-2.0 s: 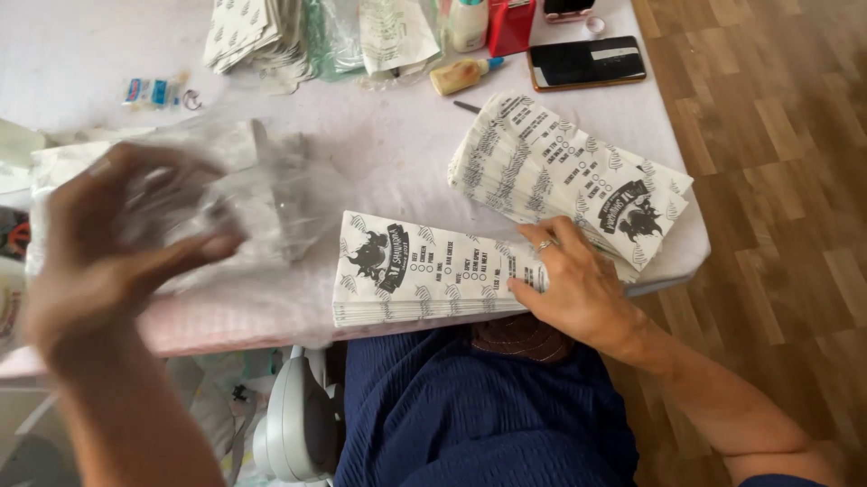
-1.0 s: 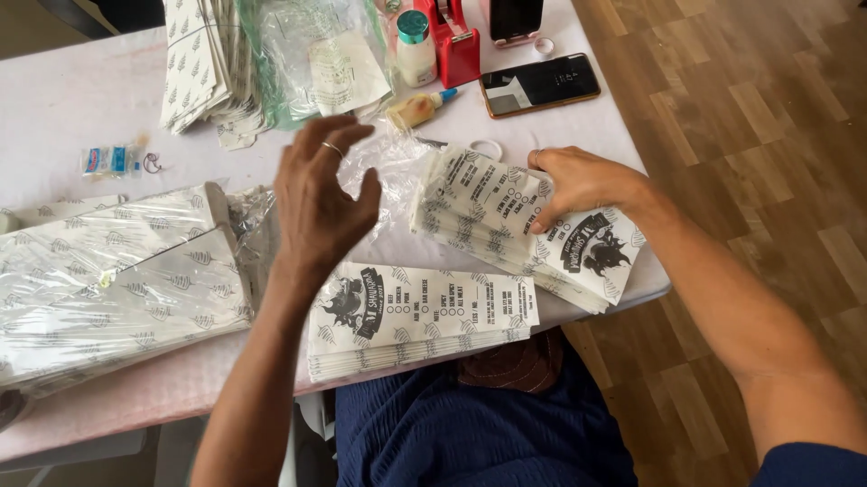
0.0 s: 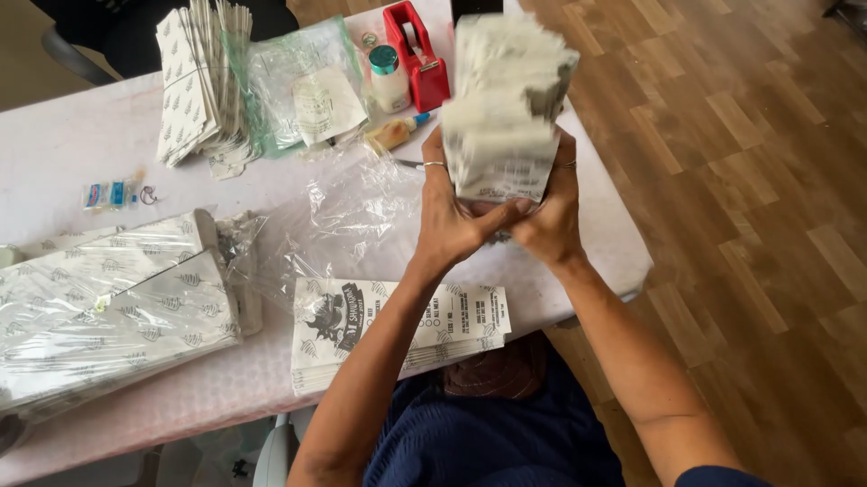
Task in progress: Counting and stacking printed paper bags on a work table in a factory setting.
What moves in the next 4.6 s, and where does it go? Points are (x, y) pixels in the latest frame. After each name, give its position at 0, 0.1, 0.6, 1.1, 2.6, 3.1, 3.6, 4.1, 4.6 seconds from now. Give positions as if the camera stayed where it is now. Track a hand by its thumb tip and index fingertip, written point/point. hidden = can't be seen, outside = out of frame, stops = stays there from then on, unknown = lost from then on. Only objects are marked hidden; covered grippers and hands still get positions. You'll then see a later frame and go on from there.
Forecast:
stack of printed paper bags: (504, 129) (503, 142) (518, 145) (520, 149) (520, 149) (514, 151) (553, 161) (579, 140) (641, 248)
left hand: (524, 205)/(452, 120) (521, 208)/(449, 120) (528, 218)/(469, 136) (526, 213)/(449, 110) (514, 198)/(474, 136) (510, 181)/(490, 144) (512, 199)/(495, 187) (526, 196)/(513, 176) (520, 170)/(535, 185)
right hand: (474, 203)/(519, 134) (491, 204)/(526, 135) (494, 227)/(505, 172) (501, 251)/(516, 170) (513, 210)/(522, 145) (514, 188)/(518, 161) (549, 181)/(560, 147) (556, 158)/(576, 124) (536, 251)/(527, 105)

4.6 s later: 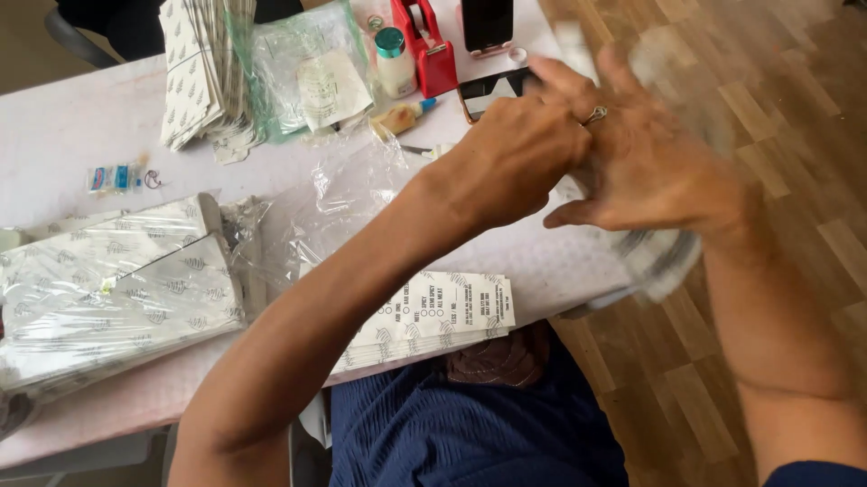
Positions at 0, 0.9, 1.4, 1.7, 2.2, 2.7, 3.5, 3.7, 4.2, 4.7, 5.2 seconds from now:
stack of printed paper bags: (650, 230) (533, 215) (547, 220) (548, 215) (608, 171) (597, 186) (516, 219) (506, 217) (529, 244) (515, 179) (543, 144)
clear plastic bag: (345, 200) (345, 200) (345, 200) (345, 200) (376, 202) (394, 196) (375, 187) (367, 205) (404, 145) (483, 98) (526, 98)
left hand: (528, 150)/(544, 166) (478, 181)/(484, 195) (483, 199)/(490, 182) (492, 184)/(494, 144) (378, 137)/(372, 102) (424, 115)/(410, 126) (393, 119)/(409, 140) (390, 140)/(396, 148) (489, 177)/(502, 165) (473, 96)/(392, 110) (551, 191)/(495, 192)
right hand: (543, 233)/(537, 81) (586, 238)/(574, 187) (526, 222)/(529, 184) (546, 212)/(544, 187) (605, 156)/(608, 130) (588, 174)/(583, 146) (502, 217)/(499, 169) (492, 219)/(487, 175) (504, 177)/(508, 172) (504, 145)/(510, 143) (537, 118)/(552, 104)

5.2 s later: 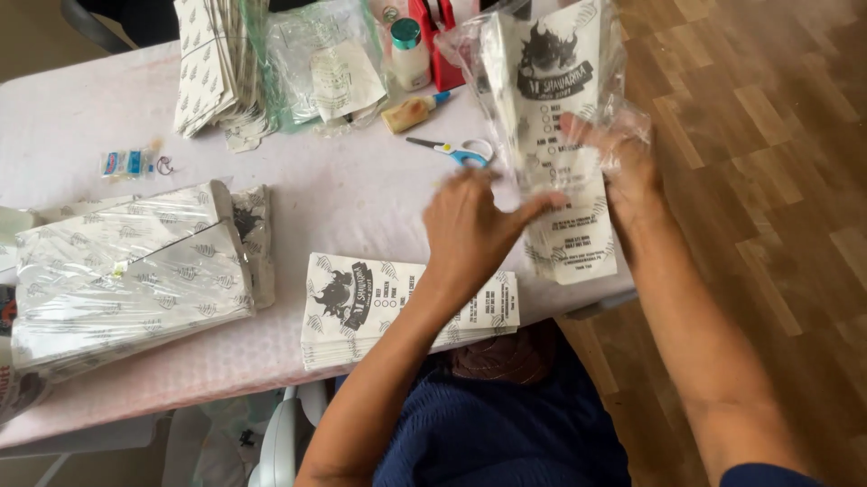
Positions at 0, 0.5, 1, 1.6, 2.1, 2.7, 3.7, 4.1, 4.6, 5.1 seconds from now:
stack of printed paper bags: (558, 142) (508, 147) (513, 128) (550, 162) (503, 200) (491, 201) (430, 208) (468, 163) (446, 126) (439, 127)
clear plastic bag: (545, 95) (490, 102) (521, 95) (548, 133) (473, 198) (485, 193) (429, 207) (467, 159) (445, 126) (438, 125)
left hand: (566, 190)/(508, 189) (599, 125)/(626, 100) (631, 150)/(593, 105) (483, 166)/(438, 70) (442, 221)/(436, 171) (404, 207)/(420, 184) (527, 221)/(523, 182) (523, 130)/(530, 85) (462, 78)/(458, 22) (451, 82)/(451, 29)
right hand: (554, 115)/(569, 101) (558, 148)/(566, 131) (555, 123)/(560, 100) (566, 162)/(562, 141) (482, 211)/(471, 187) (570, 236)/(572, 141) (514, 237)/(539, 164) (536, 188)/(560, 176) (514, 184)/(523, 174) (509, 108)/(522, 102)

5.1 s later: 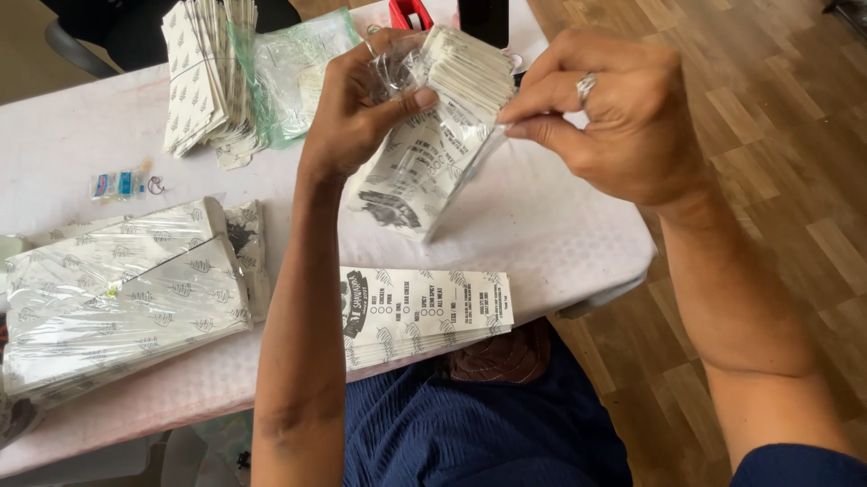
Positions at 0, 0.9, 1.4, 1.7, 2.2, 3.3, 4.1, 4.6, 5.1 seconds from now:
stack of printed paper bags: (427, 138) (514, 144) (533, 139) (493, 199) (487, 188) (493, 187) stops
clear plastic bag: (427, 135) (502, 143) (537, 133) (502, 192) (502, 177) (511, 173) (518, 169) (508, 166) (504, 172)
left hand: (437, 95)/(434, 47) (546, 24)/(517, 25) (415, 168)/(409, 150) (412, 182)/(397, 153) (381, 166)/(396, 147) (424, 164)/(411, 155) (413, 158)/(411, 164) stops
right hand: (492, 117)/(503, 110) (518, 137)/(553, 10) (611, 112)/(630, 100) (562, 219)/(568, 162) (570, 173)/(575, 148) (582, 153)/(582, 142) (583, 168)/(616, 129) (607, 169)/(627, 134) (578, 149)/(584, 158)

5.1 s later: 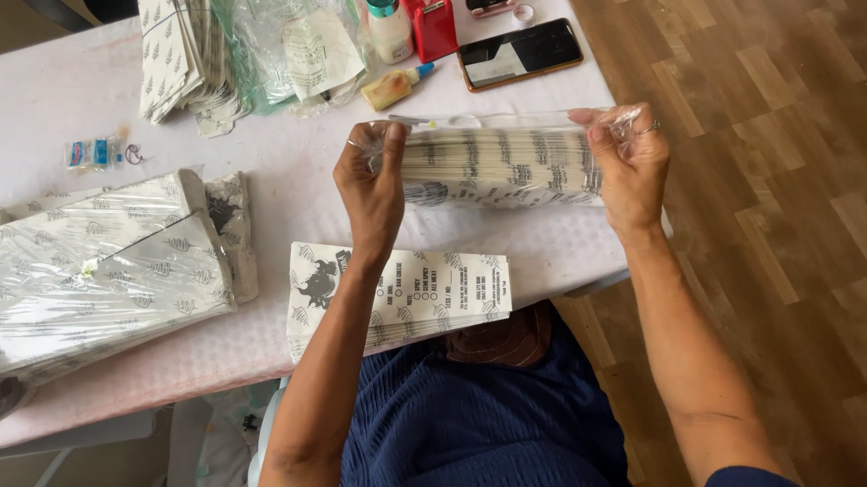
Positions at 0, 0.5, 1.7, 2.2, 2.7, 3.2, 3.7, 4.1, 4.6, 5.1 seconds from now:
stack of printed paper bags: (494, 166) (441, 182) (385, 175) stops
stack of printed paper bags: (401, 296) (401, 296) (395, 298) (394, 281) (444, 204) (442, 181) (458, 171) (451, 206) (462, 222) (460, 221)
clear plastic bag: (494, 157) (439, 165) (371, 160) stops
left hand: (399, 124)/(401, 141) (329, 96)/(317, 121) (401, 295)/(420, 239) (400, 287)/(398, 258) (443, 250)/(399, 190) (467, 246)/(412, 196) (468, 247)/(424, 222) (449, 277)/(384, 188) (464, 277)/(367, 192) (451, 261)/(357, 186)
right hand: (589, 119)/(595, 130) (527, 124)/(538, 132) (464, 303)/(477, 245) (479, 298)/(479, 209) (431, 296)/(470, 182) (441, 288)/(467, 171) (482, 229)/(484, 202) (459, 279)/(474, 206) (467, 298)/(469, 227) (462, 251)/(470, 191)

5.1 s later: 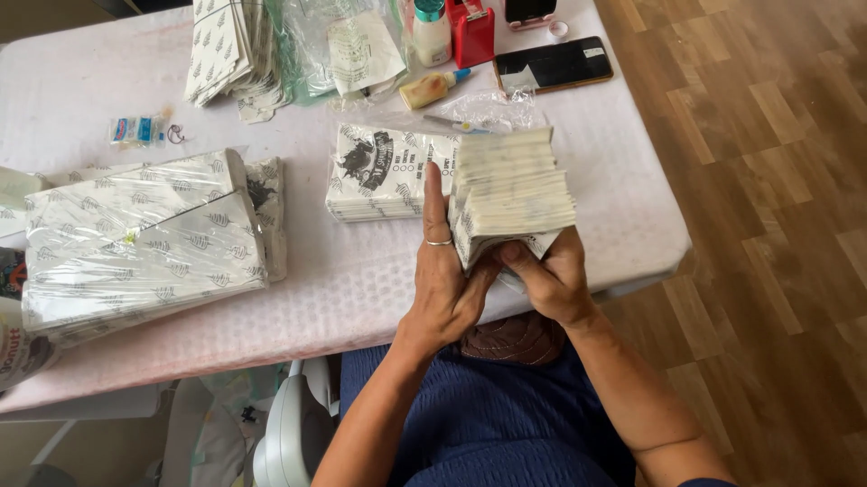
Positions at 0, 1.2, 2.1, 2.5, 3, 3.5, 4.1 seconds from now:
stack of printed paper bags: (509, 207) (636, 139) (630, 126) (611, 136) (600, 139) (598, 136) (555, 133)
clear plastic bag: (427, 146) (427, 146) (445, 154) (441, 151) (442, 156) (433, 153) (443, 151)
left hand: (497, 245)/(418, 166) (559, 85)/(515, 60) (479, 107)/(509, 109) (479, 109)/(504, 98) (489, 100)/(525, 104) (504, 96)/(527, 90) (515, 97)/(549, 85)
right hand: (502, 241)/(514, 184) (707, 210)/(736, 174) (697, 152)/(694, 120) (680, 154)/(689, 123) (673, 150)/(680, 124) (668, 146)/(675, 114) (621, 143)/(620, 114)

